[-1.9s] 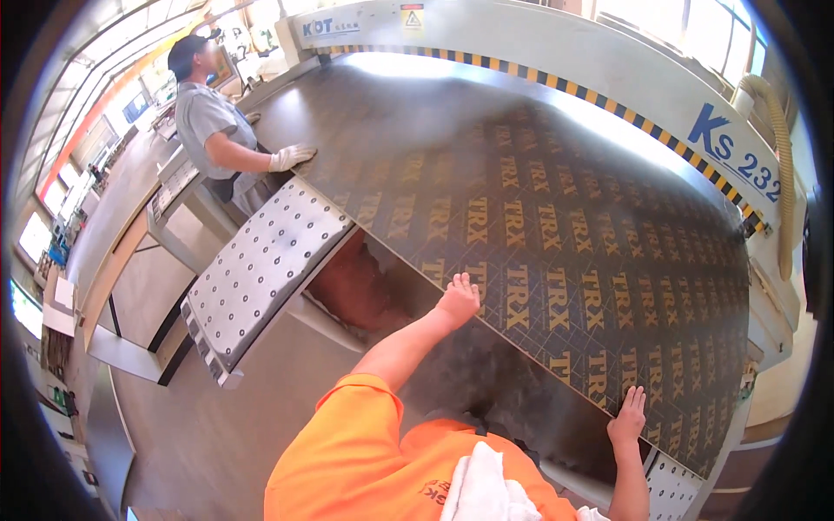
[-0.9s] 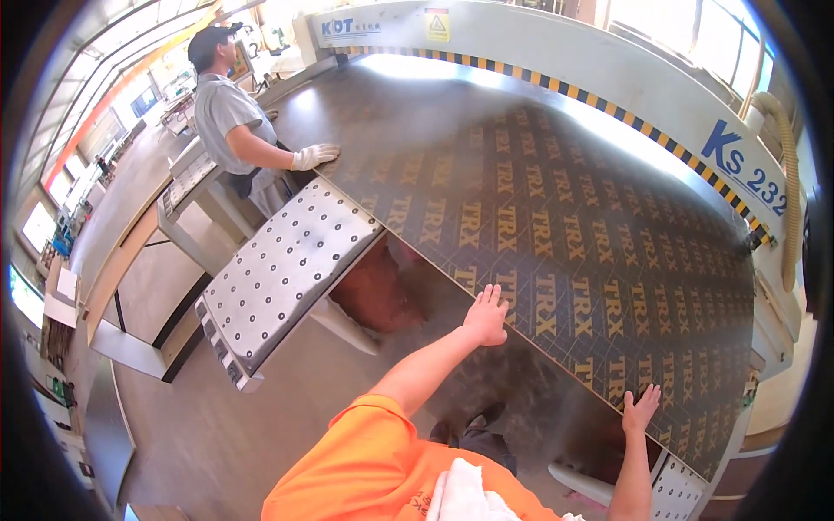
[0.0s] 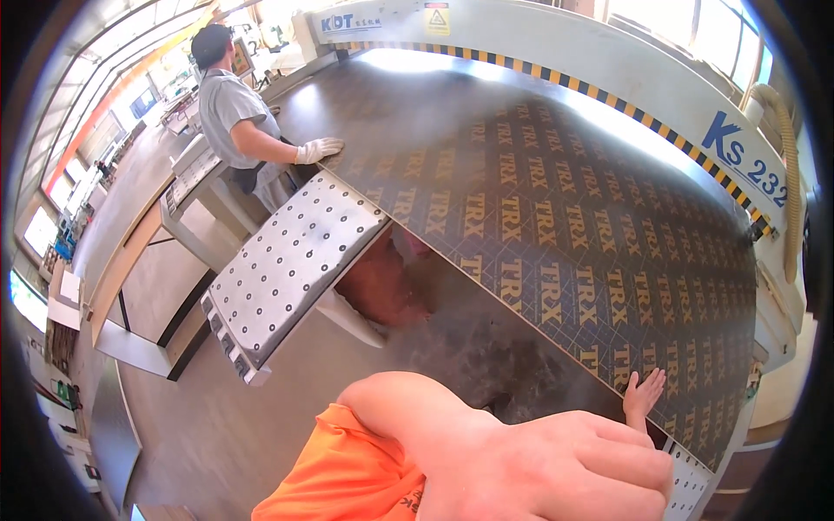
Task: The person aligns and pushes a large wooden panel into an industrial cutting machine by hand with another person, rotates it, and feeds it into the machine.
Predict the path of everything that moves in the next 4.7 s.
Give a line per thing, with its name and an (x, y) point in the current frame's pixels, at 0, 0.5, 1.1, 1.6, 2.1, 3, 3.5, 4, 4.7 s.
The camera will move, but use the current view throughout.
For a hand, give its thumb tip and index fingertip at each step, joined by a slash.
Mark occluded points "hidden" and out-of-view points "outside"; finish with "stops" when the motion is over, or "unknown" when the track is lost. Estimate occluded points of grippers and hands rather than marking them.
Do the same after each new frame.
large dark plywood panel with TRX print: hidden hidden (548, 221) (564, 228) (568, 214) (563, 186) (544, 169) (530, 154) hidden
left hand: outside outside outside (588, 457)/(625, 441) (502, 262)/(487, 243) (516, 203)/(502, 193) (516, 178)/(502, 169) (518, 167)/(505, 159) unknown

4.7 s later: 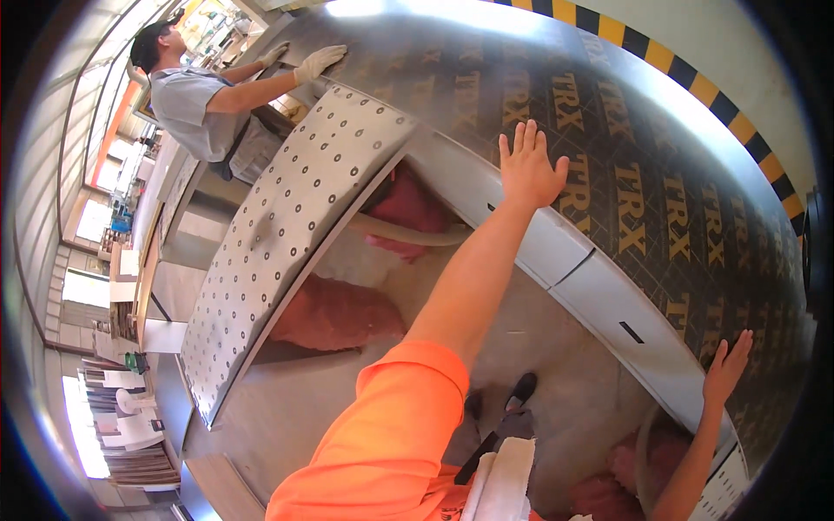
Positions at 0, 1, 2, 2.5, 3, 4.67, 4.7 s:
large dark plywood panel with TRX print: hidden (620, 100) (561, 65) (575, 70) (578, 67) hidden hidden

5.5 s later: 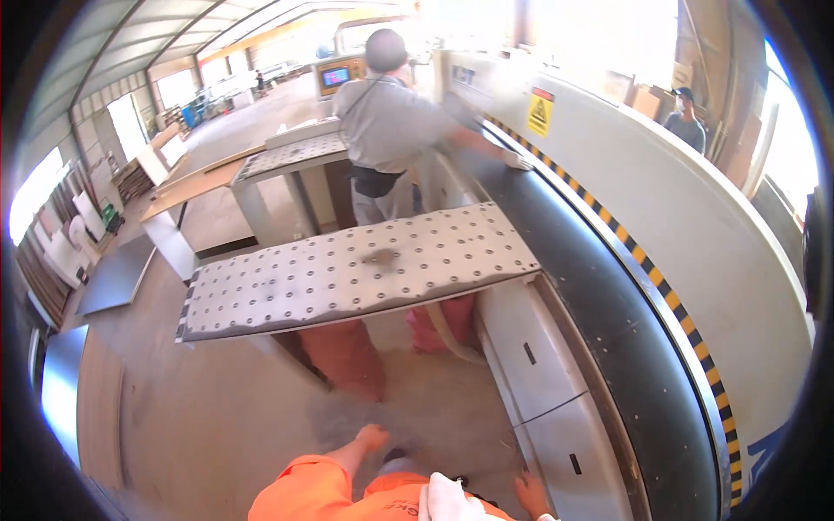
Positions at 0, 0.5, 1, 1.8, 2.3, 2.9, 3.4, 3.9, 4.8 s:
left hand: (390, 440)/(387, 437) (347, 451)/(348, 448) (284, 464)/(284, 464) (310, 436)/(309, 436) (308, 459)/(308, 457) (305, 459)/(305, 457) (302, 447)/(301, 453) (299, 455)/(297, 449) (303, 456)/(301, 455)
right hand: (516, 484)/(526, 477) (477, 494)/(485, 494) (403, 451)/(410, 448) (429, 488)/(435, 486) (433, 477)/(438, 478) (422, 475)/(429, 477) (421, 482)/(429, 483) (417, 477)/(427, 475) (415, 480)/(424, 478)

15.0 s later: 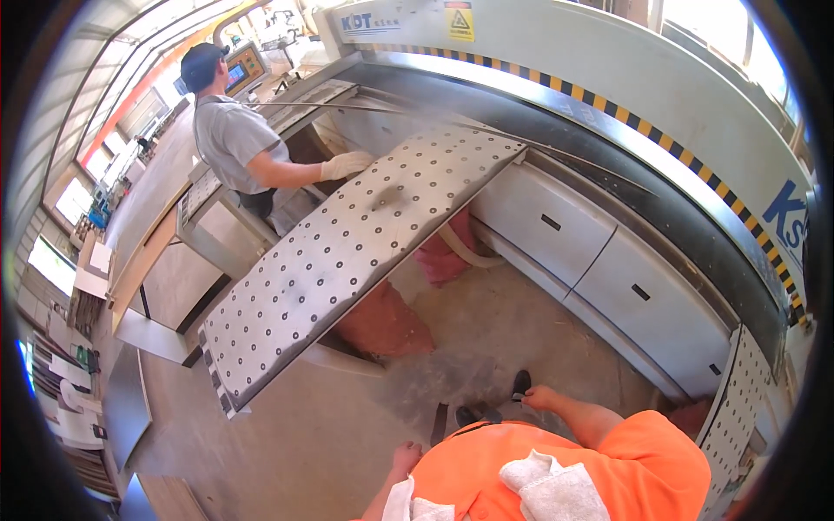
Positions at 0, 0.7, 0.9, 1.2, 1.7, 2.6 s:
left hand: (419, 445)/(411, 441) (420, 446)/(413, 443) (421, 445)/(415, 442) (423, 444)/(415, 441) (433, 414)/(427, 414) (402, 435)/(401, 433)
right hand: (521, 401)/(523, 396) (523, 403)/(525, 400) (526, 404)/(529, 399) (539, 396)/(542, 391) (644, 324)/(634, 326) (647, 395)/(657, 386)

